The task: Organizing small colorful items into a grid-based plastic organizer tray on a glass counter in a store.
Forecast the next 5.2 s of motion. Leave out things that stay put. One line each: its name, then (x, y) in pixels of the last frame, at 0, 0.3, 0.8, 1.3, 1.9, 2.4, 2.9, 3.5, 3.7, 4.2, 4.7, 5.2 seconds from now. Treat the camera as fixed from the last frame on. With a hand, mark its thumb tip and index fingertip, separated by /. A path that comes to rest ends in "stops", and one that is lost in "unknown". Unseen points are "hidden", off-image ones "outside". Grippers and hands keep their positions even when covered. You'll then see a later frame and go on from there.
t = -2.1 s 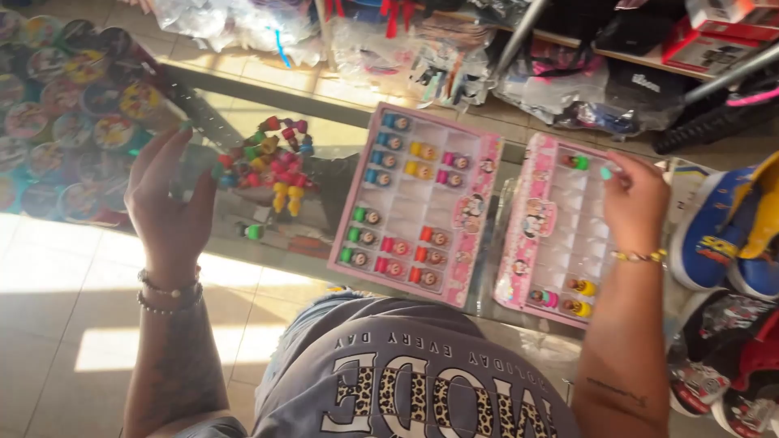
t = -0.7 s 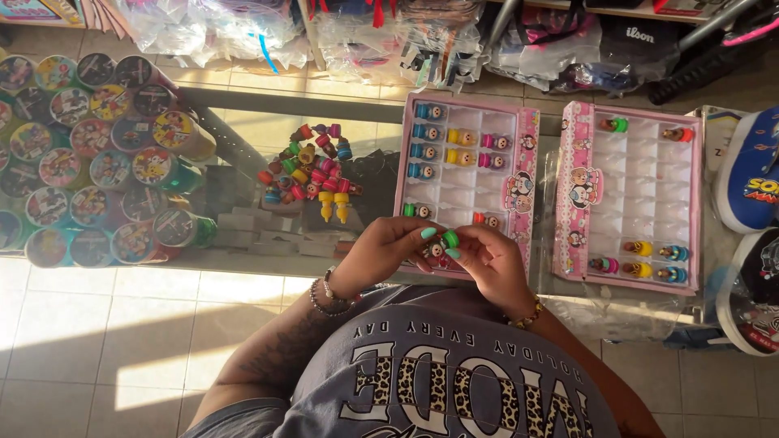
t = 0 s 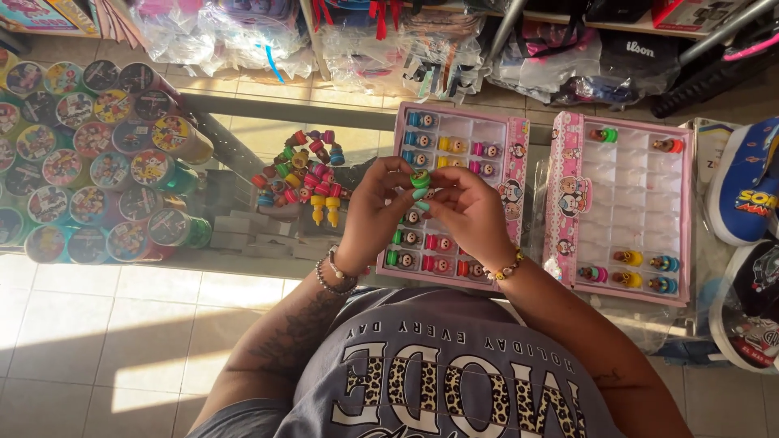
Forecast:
green figurine stamp: (420, 183) (414, 195) stops
yellow figurine stamp: (332, 211) (332, 211) (332, 211) (332, 211) (372, 219) (409, 227) (435, 198) (451, 125) (452, 128) (454, 122) stops
left hand: (418, 189)/(412, 169) (395, 197)/(401, 186) (390, 205)/(399, 200) (364, 205)/(382, 195) (329, 210)/(337, 205) (403, 206)/(412, 203) (427, 202)/(429, 188) (443, 150)/(451, 123) (453, 161)/(451, 121) (452, 164)/(447, 124) (247, 166)/(251, 161) (298, 214)/(306, 204)
right hand: (424, 206)/(431, 177) (422, 200)/(422, 181) (420, 197)/(418, 198) (447, 192)/(445, 184) (474, 226)/(474, 224) (434, 234)/(436, 203) (450, 204)/(447, 192) (460, 126)/(458, 117) (461, 126)/(458, 116) (470, 122)/(472, 110) (549, 207)/(535, 222) (457, 253)/(452, 260)

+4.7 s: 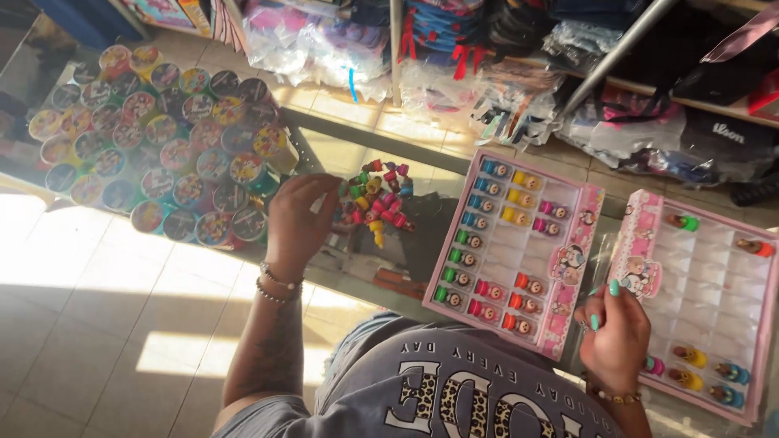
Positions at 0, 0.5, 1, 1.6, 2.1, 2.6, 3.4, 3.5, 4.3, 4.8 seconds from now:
yellow figurine stamp: (377, 232) (373, 239) (449, 256) (505, 231) stops
pink-red stamp with brown figurine: (402, 223) (402, 223) (402, 223) (402, 223) (402, 223) (402, 223) (417, 230) (441, 245) (558, 323) (601, 351)
left hand: (336, 187)/(340, 183) (364, 236)/(374, 229) (437, 259)/(442, 255) (487, 230)/(498, 229) (493, 228)/(493, 232) (469, 232)/(482, 226) (407, 235)/(416, 222) (434, 250)/(440, 240) (567, 343)/(574, 338) (612, 380)/(632, 372)
right hand: (615, 285)/(596, 296) (509, 309)/(502, 314) (501, 295)/(513, 268) (512, 237)/(509, 225) (511, 234)/(512, 230) (527, 259)/(533, 252) (520, 325)/(520, 322) (524, 324)/(524, 320) (564, 343)/(565, 316) (603, 371)/(622, 349)

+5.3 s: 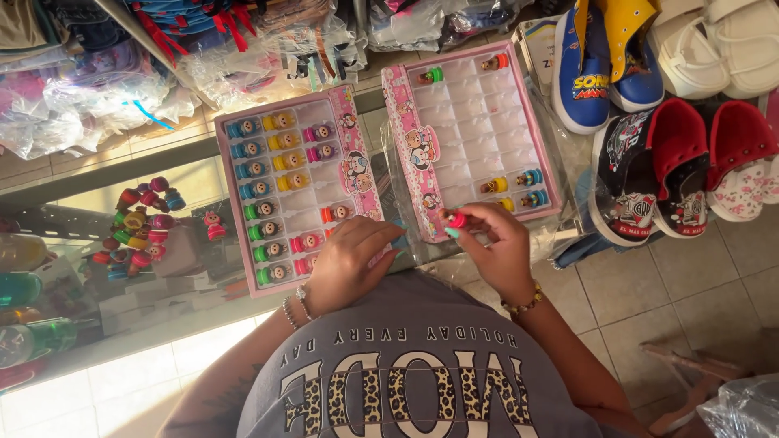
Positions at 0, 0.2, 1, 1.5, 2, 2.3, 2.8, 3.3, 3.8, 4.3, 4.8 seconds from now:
pink-red stamp with brown figurine: (454, 219) (487, 181) (475, 72) (468, 76) stops
pink figurine stamp: (214, 225) (214, 225) (214, 225) (214, 225) (214, 225) (214, 225) (214, 225) (209, 232) (299, 224) stops
left hand: (397, 250)/(403, 232) (397, 248)/(403, 228) (458, 108)/(463, 68) (458, 111)/(463, 79) (458, 103)/(464, 69) (292, 118)/(288, 80) (143, 296)/(133, 278) (201, 248)/(202, 236) (283, 244)/(286, 230) (285, 240)/(287, 226) (291, 240)/(292, 233)
right hand: (452, 228)/(460, 209) (483, 192)/(493, 175) (475, 75)/(474, 61) (489, 82)/(477, 77) (485, 84)/(473, 83) (497, 84)/(483, 65) (336, 240)/(321, 236) (314, 256)/(305, 257) (314, 237)/(297, 216) (305, 233)/(290, 227) (312, 233)/(289, 215)

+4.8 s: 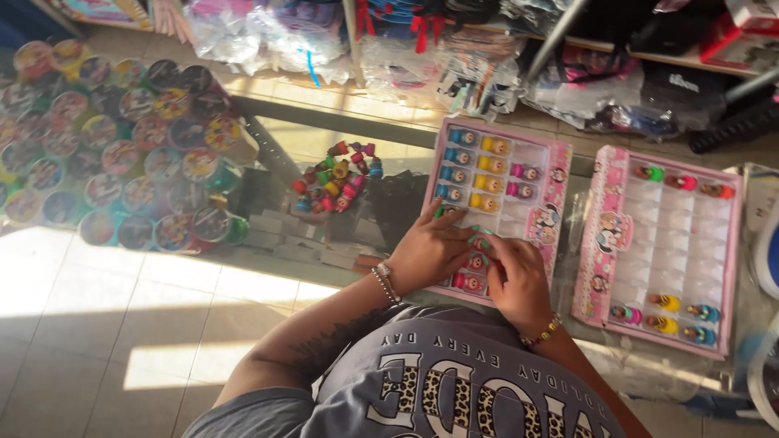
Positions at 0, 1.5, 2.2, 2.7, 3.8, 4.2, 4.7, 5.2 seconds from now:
pink figurine stamp: hidden (470, 241) (481, 220) stops
magenta stamp with teal figurine: hidden hidden hidden hidden hidden (467, 267) (476, 271) (487, 267)
left hand: (471, 254)/(472, 248) (478, 249)/(476, 230) (461, 222)/(471, 219) (462, 223)/(470, 223) (370, 200)/(375, 200) (455, 272)/(465, 264) (350, 189)/(355, 167) (363, 196)/(370, 183)
right hand: (494, 258)/(489, 234) (465, 273)/(481, 237) (483, 225)/(489, 207) (485, 225)/(487, 224) (477, 261)/(477, 258) (462, 287)/(468, 248) (463, 286)/(471, 255) (472, 284)/(481, 250)

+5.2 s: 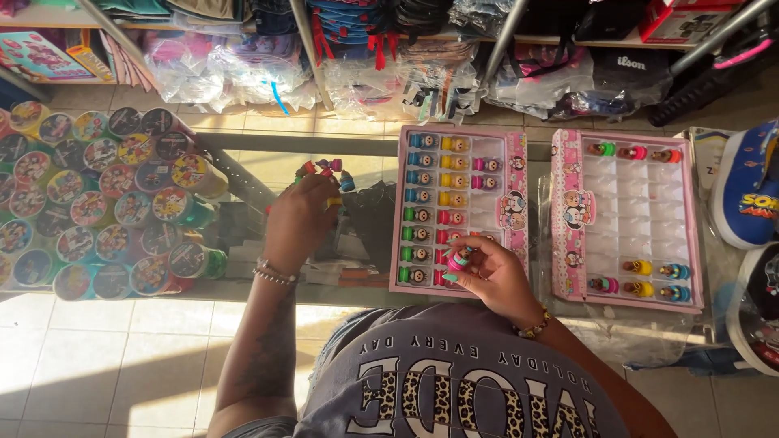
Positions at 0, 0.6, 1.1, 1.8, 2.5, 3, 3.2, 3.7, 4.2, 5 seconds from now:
magenta stamp with teal figurine: (460, 259) (465, 272) (508, 285) (613, 266) (600, 258) (600, 257) (603, 265) stops
yellow stamp with brown figurine: (332, 202) (444, 265) (486, 278) (554, 276) (582, 283) (589, 285) (595, 281) (594, 294) (599, 305) (642, 247)
left hand: (333, 210)/(336, 197) (446, 281)/(437, 262) (484, 294)/(490, 262) (558, 286)/(570, 257) (589, 288)/(600, 268) (602, 293)/(602, 269) (599, 293)/(612, 269) (602, 314)/(606, 279) (595, 306)/(601, 293) (635, 254)/(638, 253)
right hand: (448, 278)/(452, 244) (464, 293)/(476, 247) (512, 301)/(522, 264) (633, 271)/(630, 257) (632, 266)/(618, 261) (637, 272)/(628, 258) (659, 274)/(649, 257) (592, 311)/(608, 284) (597, 319)/(608, 300) (653, 254)/(644, 243)

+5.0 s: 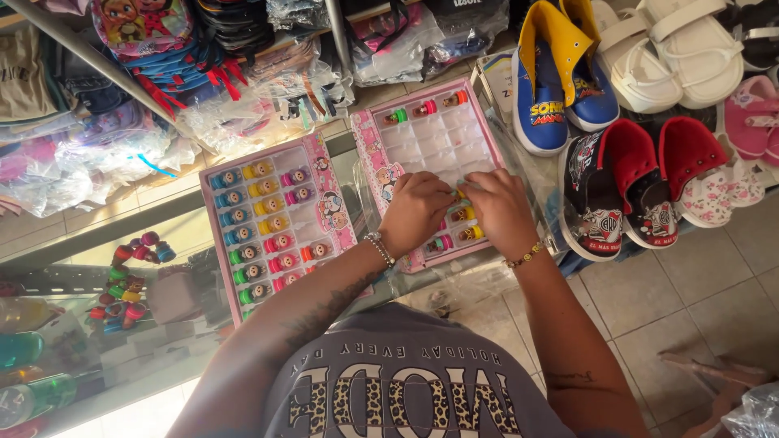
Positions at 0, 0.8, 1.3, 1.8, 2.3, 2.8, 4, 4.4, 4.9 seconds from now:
blue stamp with brown figurine: (163, 252) (163, 252) (163, 252) (176, 268) (192, 289) (289, 310) (486, 185) stops
left hand: (450, 204)/(452, 202) (356, 205)/(368, 188) (60, 333)/(50, 307) (150, 282)/(142, 253) (177, 298)/(176, 277) (268, 331)/(270, 296) (405, 292)/(416, 256) (407, 290)/(418, 254) (385, 290)/(387, 259)
right hand: (470, 196)/(460, 189) (484, 205)/(462, 183) (434, 232)/(420, 219) (314, 305)/(303, 293) (312, 314)/(300, 303) (298, 325)/(293, 294) (497, 186)/(489, 186) (498, 189)/(488, 191) (514, 208)/(491, 186)

